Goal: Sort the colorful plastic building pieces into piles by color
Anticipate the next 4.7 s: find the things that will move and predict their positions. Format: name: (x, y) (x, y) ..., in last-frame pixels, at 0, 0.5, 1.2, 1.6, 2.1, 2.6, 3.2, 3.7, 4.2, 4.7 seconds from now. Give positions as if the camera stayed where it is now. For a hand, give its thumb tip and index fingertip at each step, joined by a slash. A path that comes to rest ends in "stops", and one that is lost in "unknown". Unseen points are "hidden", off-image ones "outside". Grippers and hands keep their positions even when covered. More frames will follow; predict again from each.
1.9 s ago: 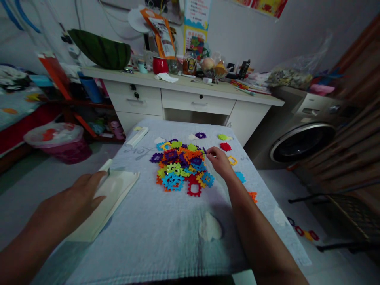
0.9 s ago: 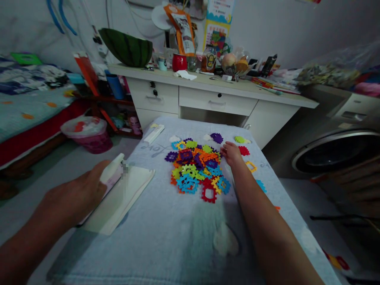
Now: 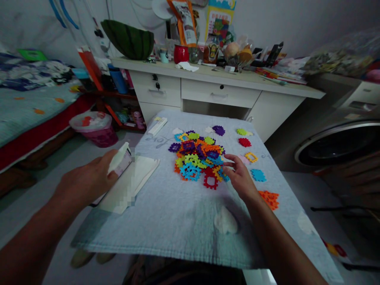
folded white cloth: (128, 180) (127, 182) hidden hidden (141, 175) (140, 170) (126, 183) stops
blue building piece: (220, 169) (224, 167) (222, 165) (223, 165) (218, 163) (221, 166) (222, 162) (222, 159) (252, 162) (267, 173)
right hand: (223, 167)/(224, 158) (222, 169)/(223, 159) (223, 170)/(222, 161) (224, 170)/(221, 161) (219, 167)/(216, 160) (222, 170)/(219, 166) (224, 162)/(222, 162) (227, 159)/(227, 156) (255, 160)/(253, 157) (270, 170)/(268, 164)

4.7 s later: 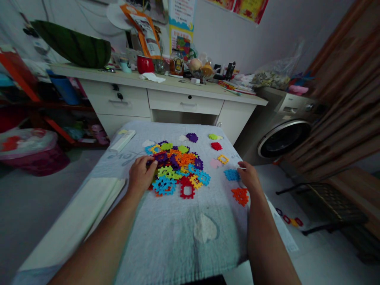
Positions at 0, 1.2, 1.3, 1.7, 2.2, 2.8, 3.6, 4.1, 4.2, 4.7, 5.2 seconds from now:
blue building piece: (204, 178) (209, 175) (215, 171) (238, 166) (237, 171) stops
purple building piece: (198, 164) (198, 164) (198, 164) (198, 164) (198, 164) (198, 164) (200, 168) (202, 153) (202, 149) (190, 136) (191, 137)
right hand: (239, 168)/(237, 163) (210, 177)/(207, 176) (215, 172)/(213, 171) (241, 164)/(243, 163) (243, 170)/(242, 168) (229, 164)/(226, 162) (205, 175)/(197, 169) (205, 153)/(204, 154) (202, 148)/(203, 148) (192, 137)/(194, 134) (196, 140)/(196, 135)

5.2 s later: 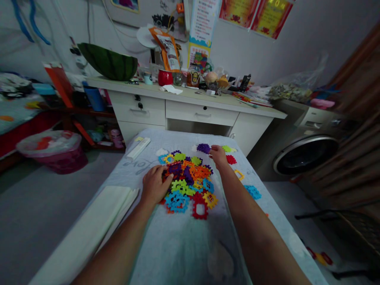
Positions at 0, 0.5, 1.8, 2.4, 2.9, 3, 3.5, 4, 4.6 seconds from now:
orange building piece: (204, 172) (204, 171) (254, 207) (261, 223) (264, 226) stops
blue building piece: (208, 186) (208, 186) (208, 186) (208, 186) (208, 186) (208, 186) (212, 184) (257, 182) (254, 192)
right hand: (210, 152)/(210, 147) (209, 175)/(207, 170) (259, 203)/(256, 206) (257, 220)/(254, 214) (242, 209)/(238, 201) (227, 201)/(223, 193) (218, 188)/(213, 185) (263, 182)/(263, 181) (267, 188)/(263, 185)

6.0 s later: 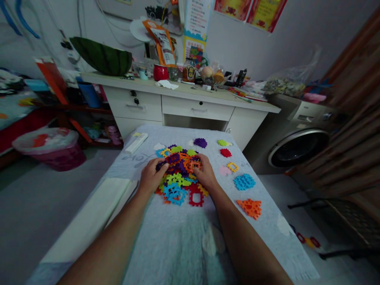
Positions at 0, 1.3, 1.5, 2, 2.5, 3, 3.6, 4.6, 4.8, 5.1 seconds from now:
orange building piece: (192, 164) (206, 158) (214, 157) (252, 196) (252, 208) (251, 205) stops
yellow building piece: (203, 189) (203, 189) (203, 189) (203, 189) (203, 189) (203, 189) (206, 183) (234, 167) stops
right hand: (196, 168)/(195, 157) (212, 161)/(209, 157) (219, 159)/(216, 156) (259, 197)/(255, 195) (260, 213)/(252, 209) (251, 213)/(244, 202) (213, 189)/(205, 176) (235, 167)/(238, 165) (228, 166)/(230, 161) (208, 167)/(208, 162)

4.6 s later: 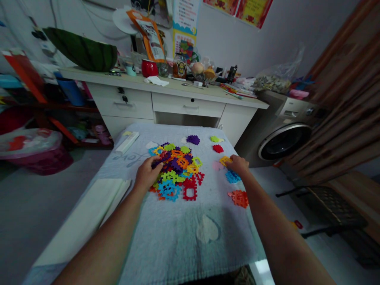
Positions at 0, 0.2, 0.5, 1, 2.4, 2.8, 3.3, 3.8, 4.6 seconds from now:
lime green building piece: (197, 162) (197, 162) (197, 162) (199, 160) (214, 138) stops
purple building piece: hidden hidden hidden hidden (189, 157) (189, 158) (193, 148) (193, 144) (194, 138)
right hand: (227, 162)/(230, 160) (220, 161)/(222, 156) (201, 163)/(201, 158) (198, 164)/(200, 158) (218, 139)/(218, 137) (195, 156)/(195, 155) (198, 149)/(199, 147) unknown

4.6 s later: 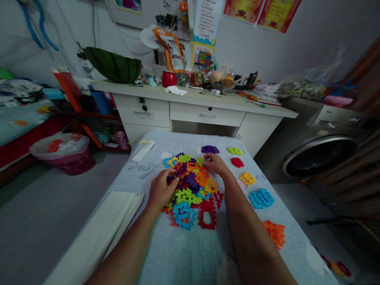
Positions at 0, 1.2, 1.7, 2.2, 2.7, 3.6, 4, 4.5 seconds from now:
lime green building piece: (201, 162) (221, 152) (230, 146) (230, 148) stops
lime green building piece: (185, 158) (185, 158) (185, 158) (185, 158) (185, 158) (184, 164) (188, 169) (189, 169)
left hand: (176, 179)/(176, 172) (176, 179)/(176, 172) (176, 178)/(176, 173) (176, 178)/(176, 172) (174, 176)/(174, 172) (176, 176)/(173, 167) stops
right hand: (204, 164)/(203, 159) (223, 152)/(226, 152) (233, 147)/(235, 144) unknown

